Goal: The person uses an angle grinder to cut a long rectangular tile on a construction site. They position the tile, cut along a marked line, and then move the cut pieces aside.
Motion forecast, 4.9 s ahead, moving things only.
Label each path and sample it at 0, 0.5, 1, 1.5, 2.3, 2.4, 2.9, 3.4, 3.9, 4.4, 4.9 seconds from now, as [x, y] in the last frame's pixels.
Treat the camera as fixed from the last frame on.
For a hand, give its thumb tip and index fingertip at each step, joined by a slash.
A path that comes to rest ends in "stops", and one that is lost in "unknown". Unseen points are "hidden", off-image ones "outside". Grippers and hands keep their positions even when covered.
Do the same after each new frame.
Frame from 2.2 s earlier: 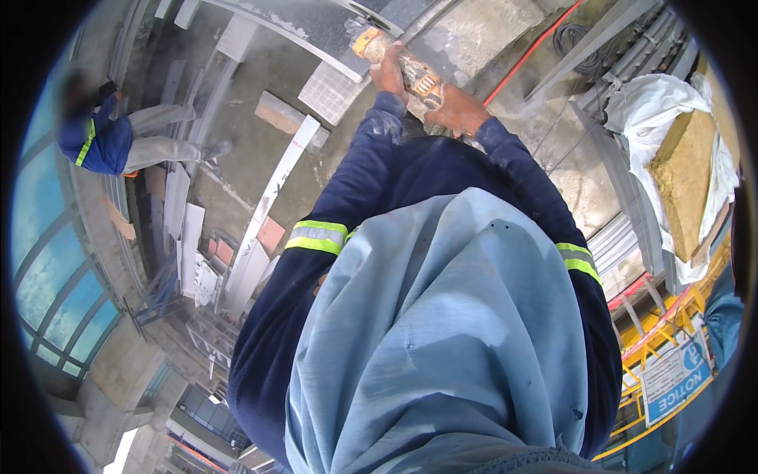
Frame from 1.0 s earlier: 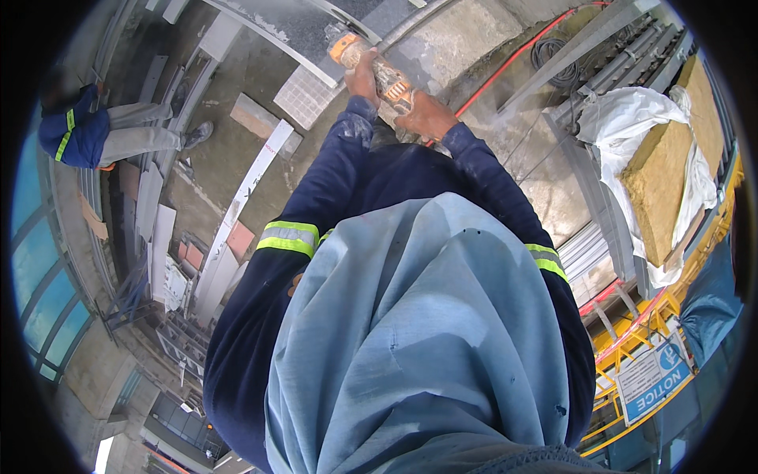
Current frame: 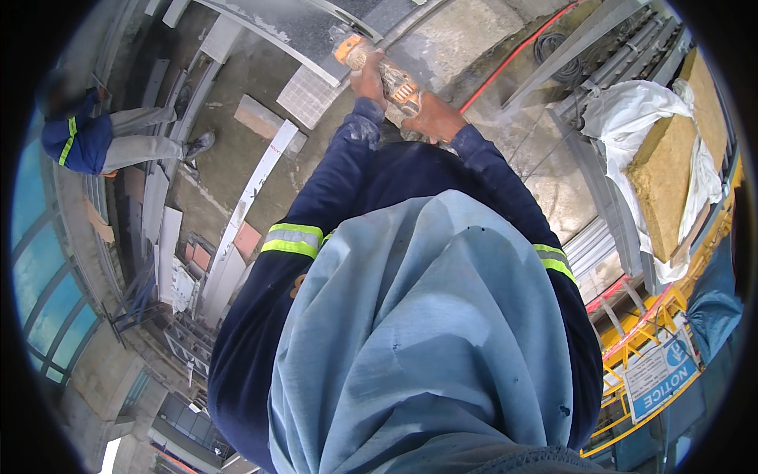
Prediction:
right hand: [407, 123]/[420, 109] [415, 131]/[429, 120] [411, 129]/[423, 116] [415, 135]/[429, 120] stops

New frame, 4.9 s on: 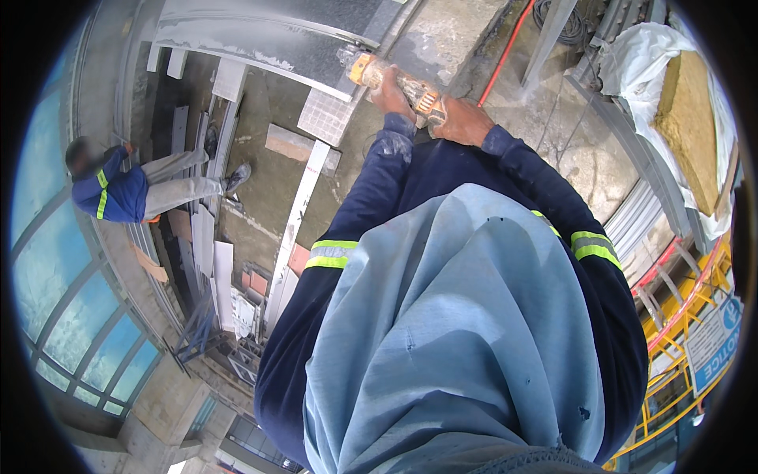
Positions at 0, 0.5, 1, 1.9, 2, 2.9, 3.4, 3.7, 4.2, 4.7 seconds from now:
orange angle grinder: [410, 89] [408, 89] [410, 90] [409, 91] [408, 88] [365, 11] [377, 6] [381, 7] [365, 6] [361, 6]
left hand: [390, 68]/[390, 67] [389, 68]/[388, 67] [390, 69]/[391, 68] [394, 70]/[393, 69] [394, 68]/[392, 67] [353, 45]/[357, 47] [284, 114]/[290, 113] [283, 99]/[289, 99] [286, 97]/[292, 97] [292, 137]/[298, 138]
right hand: [439, 129]/[447, 111] [438, 128]/[446, 110] [440, 130]/[448, 111] [440, 133]/[451, 113] [441, 132]/[451, 112] [418, 60]/[428, 56] [423, 48]/[440, 34] [426, 50]/[447, 35] [415, 47]/[431, 42] [413, 45]/[428, 36]

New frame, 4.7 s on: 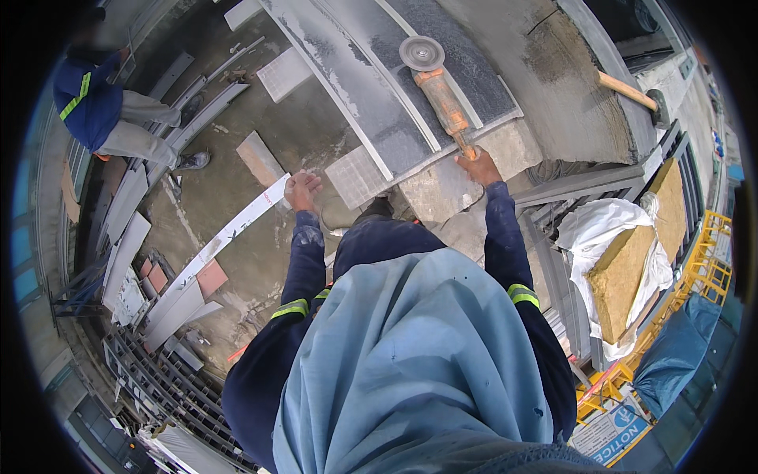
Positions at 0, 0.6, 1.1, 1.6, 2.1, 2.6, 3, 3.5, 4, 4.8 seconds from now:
long dusty gray stone tile: [333, 57] [333, 57] [333, 57] [333, 57] [333, 57] [333, 57] [333, 57] [333, 57] [333, 57] [324, 39]
left hand: [301, 171]/[303, 174] [309, 274]/[308, 277] [315, 254]/[315, 255] [290, 254]/[293, 255] [272, 229]/[276, 232] [267, 249]/[272, 250] [263, 234]/[264, 233] [244, 183]/[249, 186] [228, 88]/[237, 90] [288, 16]/[296, 20]
right hand: [455, 159]/[465, 155] [448, 151]/[461, 139] [455, 153]/[474, 139] [442, 168]/[471, 160] [415, 159]/[448, 169] [414, 156]/[443, 168] [411, 156]/[438, 167] [414, 170]/[443, 181] [421, 170]/[449, 186] [379, 139]/[378, 143]

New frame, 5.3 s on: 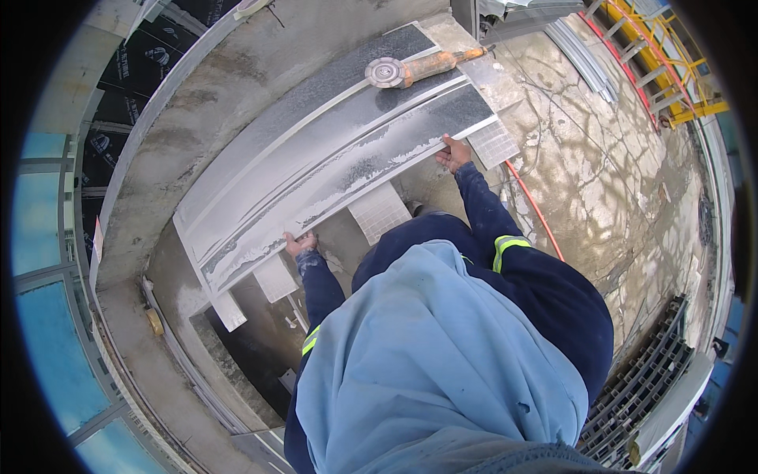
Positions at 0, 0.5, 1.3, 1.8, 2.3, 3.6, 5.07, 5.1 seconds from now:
long dusty gray stone tile: [338, 181] [350, 197] [367, 191] [370, 187] [326, 213] [326, 211] [385, 231] [388, 231]
left hand: [282, 233]/[286, 229] [286, 246]/[289, 242] [282, 232]/[290, 223] [279, 238]/[288, 226] [294, 247]/[296, 233] [299, 247]/[302, 231] [290, 236]/[301, 208] [292, 234]/[304, 205]
right hand: [444, 135]/[442, 140] [459, 162]/[455, 167] [475, 160]/[473, 168] [482, 139]/[501, 137] [499, 115]/[519, 124] [514, 102]/[513, 108] [540, 201]/[545, 220] [543, 203]/[547, 222]

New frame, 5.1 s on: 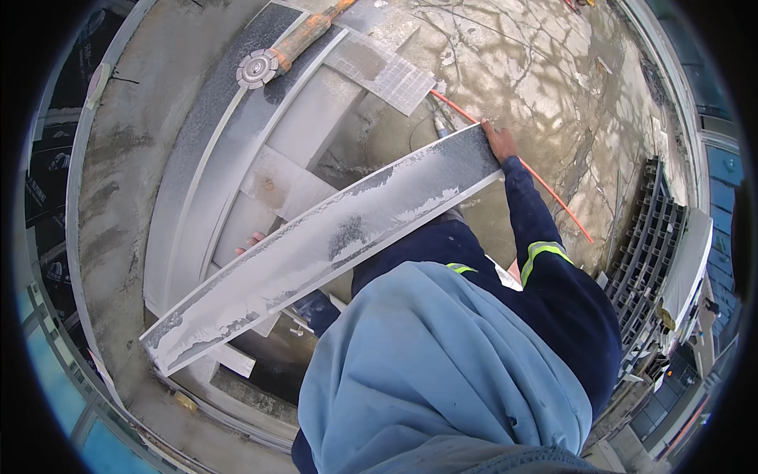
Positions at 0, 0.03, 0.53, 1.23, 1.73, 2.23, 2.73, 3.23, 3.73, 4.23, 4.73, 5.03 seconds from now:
long dusty gray stone tile: [329, 237] [329, 237] [370, 169] [505, 72] [513, 68] [494, 62] [503, 53] [509, 9] outside outside outside outside
left hand: [247, 281]/[242, 249] [247, 278]/[242, 245] [326, 156]/[336, 112] [544, 51]/[553, 54] [499, 29]/[511, 34] [465, 33]/[475, 34] [460, 36]/[468, 34] [449, 13]/[459, 9] outside outside outside unknown
right hand: [480, 121]/[493, 136] [484, 122]/[495, 137] [535, 122]/[531, 136] [629, 214]/[621, 228] [650, 167]/[647, 194] [625, 103]/[628, 123] [614, 67]/[620, 80] outside unknown

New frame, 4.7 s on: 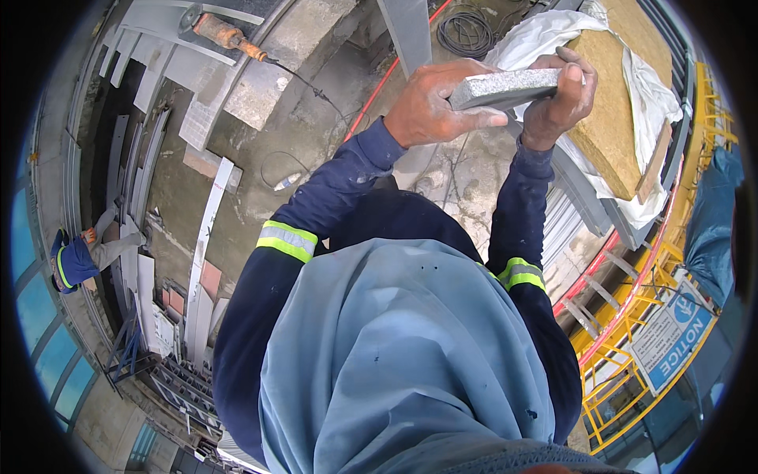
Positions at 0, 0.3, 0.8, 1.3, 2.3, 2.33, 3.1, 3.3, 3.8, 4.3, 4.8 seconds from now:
long dusty gray stone tile: [503, 97] [461, 104] [489, 59] [478, 26] [431, 18] [430, 19] outside outside outside outside outside
left hand: [500, 123]/[500, 81] [502, 127]/[512, 77] [574, 91]/[564, 28] [569, 42]/outside outside outside outside outside outside outside outside
right hand: [578, 69]/[559, 52] [587, 59]/[553, 58] [617, 15]/[592, 18] outside outside outside outside outside outside outside outside

